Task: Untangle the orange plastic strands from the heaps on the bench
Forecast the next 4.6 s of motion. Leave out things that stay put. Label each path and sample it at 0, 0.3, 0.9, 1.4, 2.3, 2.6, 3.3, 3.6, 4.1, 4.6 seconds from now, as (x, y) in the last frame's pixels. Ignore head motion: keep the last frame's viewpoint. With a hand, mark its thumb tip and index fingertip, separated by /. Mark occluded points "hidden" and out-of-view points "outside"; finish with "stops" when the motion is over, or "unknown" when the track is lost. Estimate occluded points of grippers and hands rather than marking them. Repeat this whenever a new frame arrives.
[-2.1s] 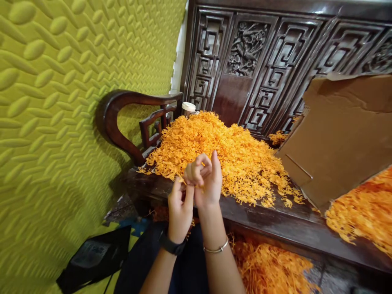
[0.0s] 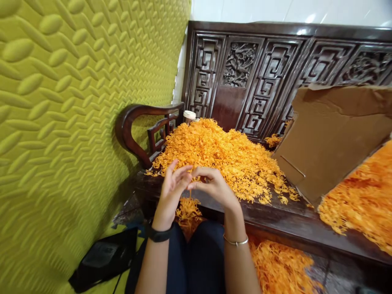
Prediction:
tangled bunch of orange plastic strands: (188, 209) (188, 209) (188, 207) (191, 194) (192, 205) (192, 205) (190, 205) (197, 206) (196, 206) (192, 202)
left hand: (189, 172)/(181, 159) (193, 174)/(198, 173) (182, 174)/(184, 174) (187, 176)/(188, 175) (184, 178)/(196, 178) (186, 178)/(188, 177) (186, 177)/(183, 182) (194, 180)/(191, 186) (191, 182)/(188, 181) (194, 181)/(196, 184)
right hand: (187, 184)/(188, 187) (192, 179)/(196, 176) (187, 188)/(188, 185) (192, 170)/(193, 176) (222, 161)/(225, 157) (190, 182)/(194, 182) (190, 181)/(190, 185) (230, 162)/(225, 162) (211, 180)/(209, 178) (197, 180)/(198, 185)

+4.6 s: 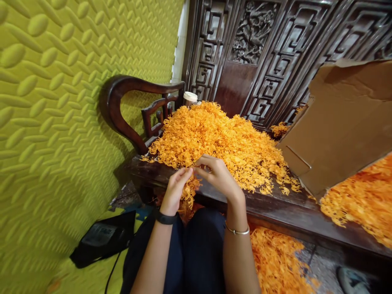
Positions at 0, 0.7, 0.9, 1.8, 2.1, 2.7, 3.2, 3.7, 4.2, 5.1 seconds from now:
tangled bunch of orange plastic strands: (190, 191) (188, 190) (189, 191) (173, 215) (180, 212) (188, 200) (186, 197) (189, 198) (190, 203) (187, 202)
left hand: (193, 170)/(194, 172) (193, 171)/(193, 174) (192, 170)/(191, 172) (180, 180)/(181, 181) (192, 181)/(187, 178) (189, 173)/(191, 172) (190, 172)/(191, 174) (194, 173)/(195, 175) (197, 173)/(199, 174) (187, 170)/(188, 169)
right hand: (196, 168)/(197, 174) (249, 155)/(252, 150) (237, 160)/(240, 154) (183, 182)/(185, 185) (198, 167)/(197, 172) (204, 158)/(203, 163) (213, 156)/(212, 152) (202, 169)/(198, 163) (210, 153)/(208, 158) (203, 160)/(202, 159)

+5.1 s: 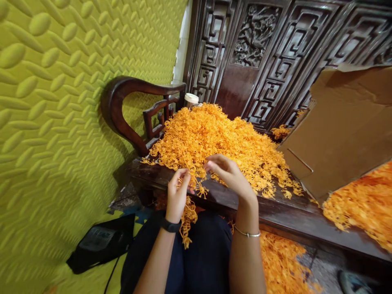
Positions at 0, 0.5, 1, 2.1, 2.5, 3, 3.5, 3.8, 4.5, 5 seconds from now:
tangled bunch of orange plastic strands: (190, 207) (190, 208) (190, 210) (192, 210) (189, 211) (186, 212) (177, 211) (187, 209) (189, 190) (185, 207)
left hand: (190, 174)/(190, 172) (197, 176)/(196, 179) (196, 178)/(195, 182) (198, 175)/(198, 181) (195, 179)/(196, 183) (185, 174)/(185, 173) (161, 171)/(163, 174) (175, 171)/(180, 167) (182, 175)/(188, 183) (174, 174)/(181, 177)
right hand: (206, 164)/(205, 162) (201, 165)/(202, 168) (236, 153)/(235, 150) (198, 160)/(199, 166) (249, 152)/(252, 151) (198, 178)/(196, 176) (246, 155)/(244, 148) (206, 167)/(204, 166) (195, 162)/(195, 165) (240, 152)/(244, 143)

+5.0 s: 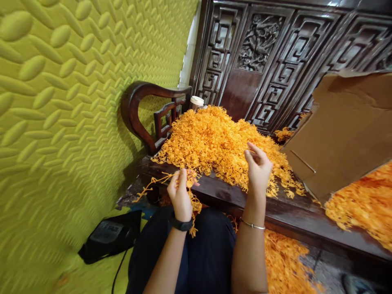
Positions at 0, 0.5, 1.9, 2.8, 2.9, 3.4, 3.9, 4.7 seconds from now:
tangled bunch of orange plastic strands: (194, 200) (198, 200) (198, 202) (204, 208) (203, 211) (207, 211) (197, 209) (201, 206)
left hand: (184, 169)/(190, 173) (192, 169)/(194, 166) (186, 168)/(195, 164) (181, 171)/(207, 169) (199, 172)/(207, 166) (211, 176)/(205, 159) (190, 172)/(191, 159) (202, 171)/(202, 158)
right hand: (245, 151)/(248, 143) (198, 172)/(202, 173) (198, 179)/(197, 183) (209, 179)/(209, 185) (211, 176)/(208, 181) (219, 164)/(221, 168) (269, 153)/(269, 151) (209, 167)/(209, 174)

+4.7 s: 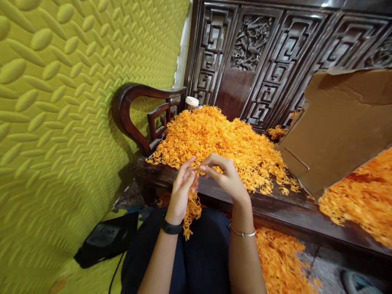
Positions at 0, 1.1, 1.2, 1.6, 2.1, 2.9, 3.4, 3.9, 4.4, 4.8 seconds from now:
tangled bunch of orange plastic strands: (192, 206) (195, 206) (194, 206) (190, 213) (189, 224) (215, 227) (199, 215) (196, 215) (194, 222) (194, 214)
left hand: (193, 170)/(194, 158) (187, 175)/(184, 155) (186, 175)/(178, 155) (204, 186)/(192, 168) (188, 175)/(193, 181) (217, 182)/(222, 192) (182, 168)/(202, 172) (189, 171)/(193, 167) (189, 175)/(197, 174) (183, 171)/(189, 167)
right hand: (200, 167)/(200, 174) (191, 189)/(193, 191) (192, 185)/(194, 186) (190, 176)/(193, 177) (189, 180)/(187, 170) (263, 152)/(262, 155) (220, 158)/(217, 152) (194, 170)/(193, 175) (259, 154)/(257, 151) (224, 162)/(224, 149)

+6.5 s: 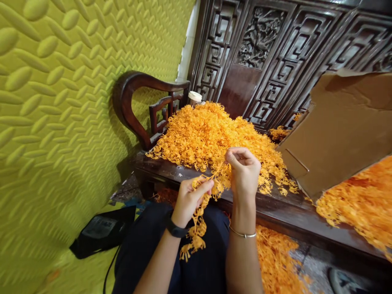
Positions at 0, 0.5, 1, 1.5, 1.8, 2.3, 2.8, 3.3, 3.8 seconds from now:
tangled bunch of orange plastic strands: (199, 211) (184, 204) (190, 211) (190, 210) (179, 214) (184, 198) (180, 210) (183, 208) (179, 208)
left hand: (211, 180)/(209, 193) (194, 177)/(190, 190) (210, 189)/(200, 196) (204, 179)/(196, 192) (188, 183)/(184, 196) (173, 175)/(173, 188) (187, 178)/(181, 181) (190, 181)/(174, 185) (186, 183)/(173, 185)
right hand: (229, 152)/(233, 153) (287, 154)/(293, 156) (200, 183)/(194, 176) (207, 161)/(206, 166) (281, 153)/(283, 152) (207, 165)/(201, 161) (191, 172)/(197, 169) (197, 168)/(200, 168) (255, 149)/(260, 147)

